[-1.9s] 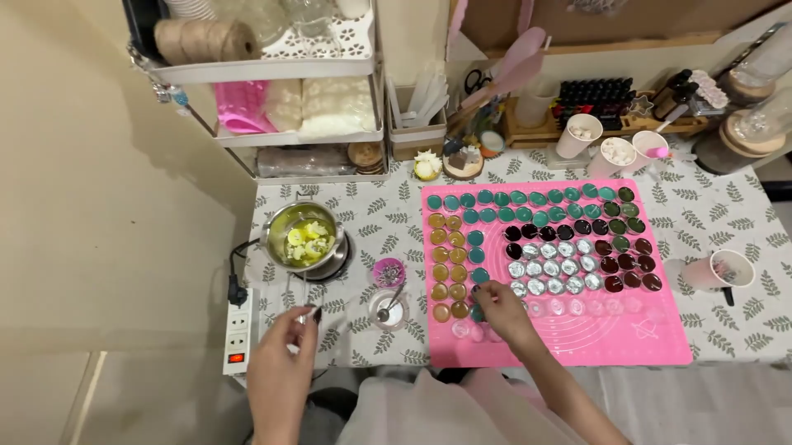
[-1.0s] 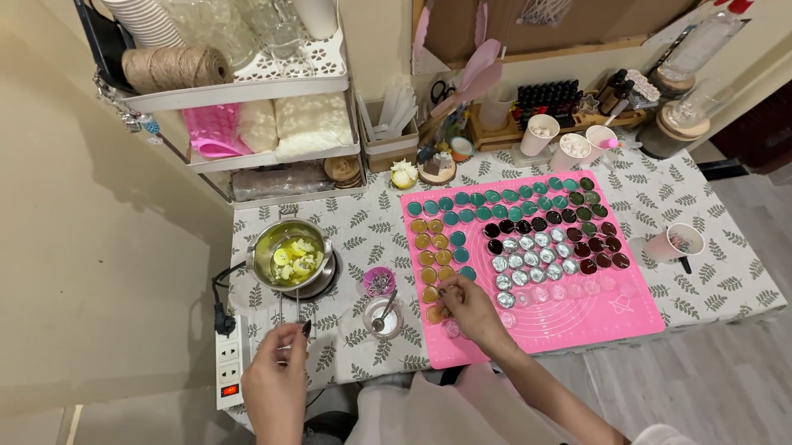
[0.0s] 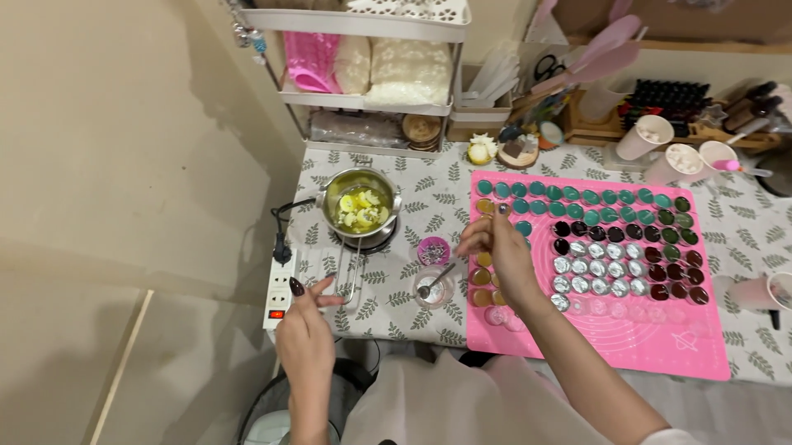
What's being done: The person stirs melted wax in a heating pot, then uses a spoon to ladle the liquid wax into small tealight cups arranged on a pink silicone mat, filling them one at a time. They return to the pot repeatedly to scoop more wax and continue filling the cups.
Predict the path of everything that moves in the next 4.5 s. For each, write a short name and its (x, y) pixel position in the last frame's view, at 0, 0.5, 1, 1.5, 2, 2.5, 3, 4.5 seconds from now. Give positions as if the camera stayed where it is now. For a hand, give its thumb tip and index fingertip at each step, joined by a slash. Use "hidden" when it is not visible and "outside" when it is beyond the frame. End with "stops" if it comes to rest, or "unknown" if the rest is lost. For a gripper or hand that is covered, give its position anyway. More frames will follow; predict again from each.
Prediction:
steel melting pot with wire handle: (360, 204) (360, 204) (360, 204) (341, 202) stops
small metal spoon: (439, 277) (441, 280) (443, 252) (374, 213) (368, 213) (366, 208) (359, 206) (365, 198)
left hand: (305, 289)/(330, 284) (333, 290)/(320, 277) (356, 284)/(320, 270) (357, 266)/(348, 264) (351, 267)/(348, 266) (350, 268)/(347, 268) (350, 267)/(348, 268) (357, 267)/(351, 275)
right hand: (498, 212)/(467, 235) (454, 269)/(455, 265) (446, 247)/(440, 243) (363, 208)/(355, 202) (352, 206)/(344, 202) (350, 201)/(340, 197) (345, 194)/(336, 189) (349, 190)/(341, 186)

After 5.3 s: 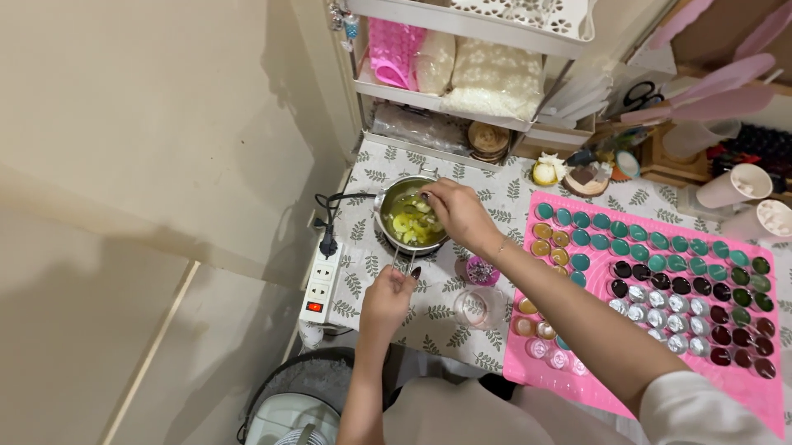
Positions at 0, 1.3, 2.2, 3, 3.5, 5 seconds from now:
small metal spoon: (423, 198) (434, 203) (438, 211) (427, 216) (409, 211) (437, 195)
right hand: (429, 198)/(423, 190) (441, 196)/(436, 190) (442, 203)/(438, 198) (433, 211)/(427, 206) (415, 204)/(409, 197) (445, 202)/(441, 191)

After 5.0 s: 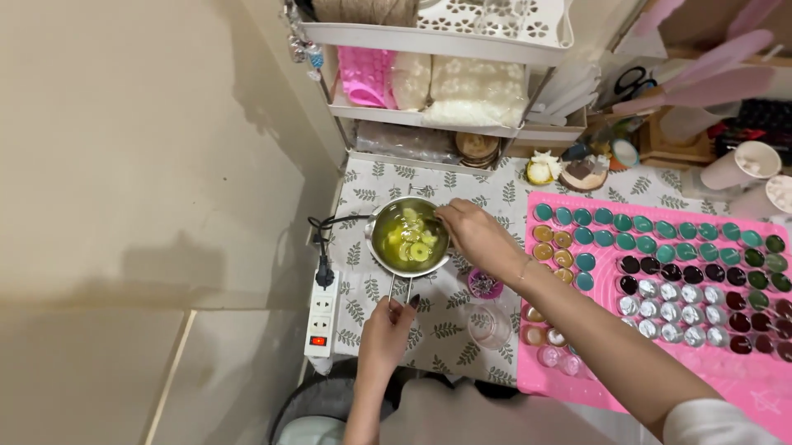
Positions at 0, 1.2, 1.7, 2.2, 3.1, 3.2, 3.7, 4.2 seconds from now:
small metal spoon: (434, 218) (438, 225) (409, 221) (412, 248) (421, 217) (408, 221) (415, 221) (416, 218)
right hand: (444, 224)/(438, 213) (448, 233)/(444, 221) (418, 225)/(415, 217) (422, 244)/(414, 239) (432, 222)/(425, 216) (426, 221)/(416, 216) stops

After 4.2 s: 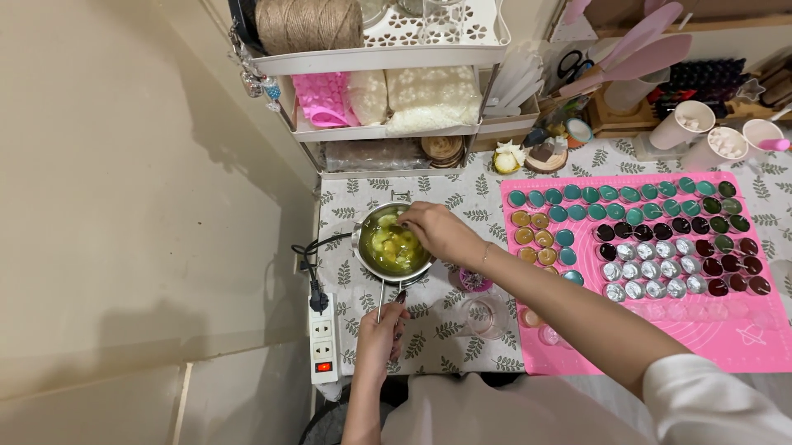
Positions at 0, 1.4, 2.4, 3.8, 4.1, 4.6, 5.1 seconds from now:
steel melting pot with wire handle: (395, 241) (445, 296) (466, 299) (473, 298) stops
small metal spoon: (398, 224) (515, 272) (502, 290) (508, 290) (508, 290) (514, 289) (537, 285)
left hand: (397, 305)/(405, 319) (449, 372)/(450, 390) (462, 374)/(458, 390) stops
right hand: (408, 225)/(399, 221) (564, 272)/(543, 265) (539, 284)/(523, 283) (544, 285)/(526, 284) (545, 285)/(528, 285) (549, 286)/(532, 284) (574, 276)/(558, 277)

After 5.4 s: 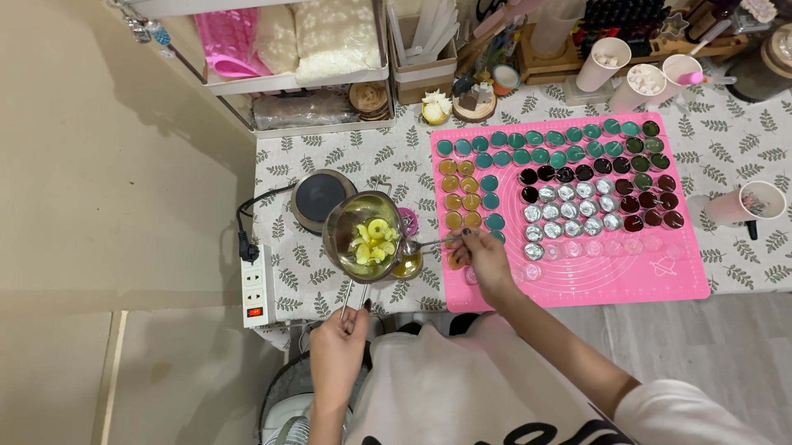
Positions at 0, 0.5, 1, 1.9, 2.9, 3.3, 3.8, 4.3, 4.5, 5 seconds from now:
steel melting pot with wire handle: (365, 236) (358, 237) (315, 214) (305, 196) (318, 176) stops
small metal spoon: (434, 242) (435, 246) (436, 247) (426, 254) (557, 254) (581, 246) (652, 200) (670, 181) (652, 182) (643, 179)
small clear cup: (407, 262) (407, 262) (407, 262) (407, 262) (409, 265) (407, 264) (593, 201) (713, 163) (704, 158) (675, 156)
left hand: (363, 312)/(360, 325) (359, 311)/(359, 327) (299, 280)/(318, 300) (273, 256)/(284, 258) (424, 281)/(382, 259) (422, 273)/(382, 249) (582, 232)/(570, 178) (688, 196)/(684, 149) (679, 193)/(675, 145) (657, 189)/(646, 144)
right hand: (468, 234)/(455, 235) (466, 241)/(453, 240) (476, 240)/(463, 241) (464, 249)/(449, 250) (607, 268)/(589, 260) (632, 260)/(613, 252) (720, 208)/(699, 206) (692, 188)/(677, 181) (673, 184)/(658, 181) (677, 177)/(662, 174)

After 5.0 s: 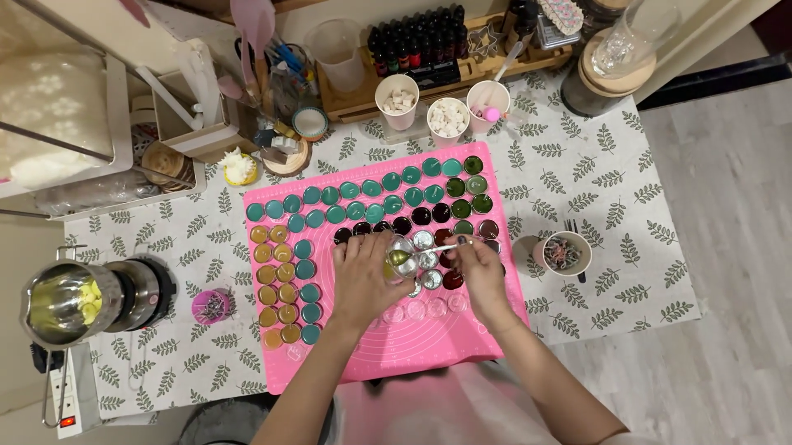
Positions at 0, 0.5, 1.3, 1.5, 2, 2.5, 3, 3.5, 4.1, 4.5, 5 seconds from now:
small metal spoon: (427, 251) (450, 241) (419, 253) (427, 252) (457, 236) (449, 241) (428, 251) (454, 232) (432, 239) (433, 245) (454, 233)
small clear cup: (400, 258) (395, 262) (410, 262) (410, 261) (409, 261) (412, 259) (420, 254) (409, 254) (416, 253) (413, 253) (406, 254)
left hand: (410, 282)/(391, 233) (402, 282)/(384, 236) (409, 282)/(397, 237) (416, 281)/(401, 237) (416, 280)/(399, 236) (420, 279)/(400, 235) (426, 276)/(408, 232) (420, 278)/(400, 232) (423, 274)/(403, 229) (422, 272)/(401, 229) (416, 274)/(393, 231)
right hand: (461, 244)/(448, 242) (483, 240)/(470, 239) (435, 244)/(422, 246) (447, 242)/(433, 244) (494, 232)/(480, 231) (478, 237)/(463, 238) (448, 240)/(436, 242) (490, 226)/(477, 225) (451, 234)/(439, 233) (455, 235)/(441, 236) (483, 229)/(471, 226)

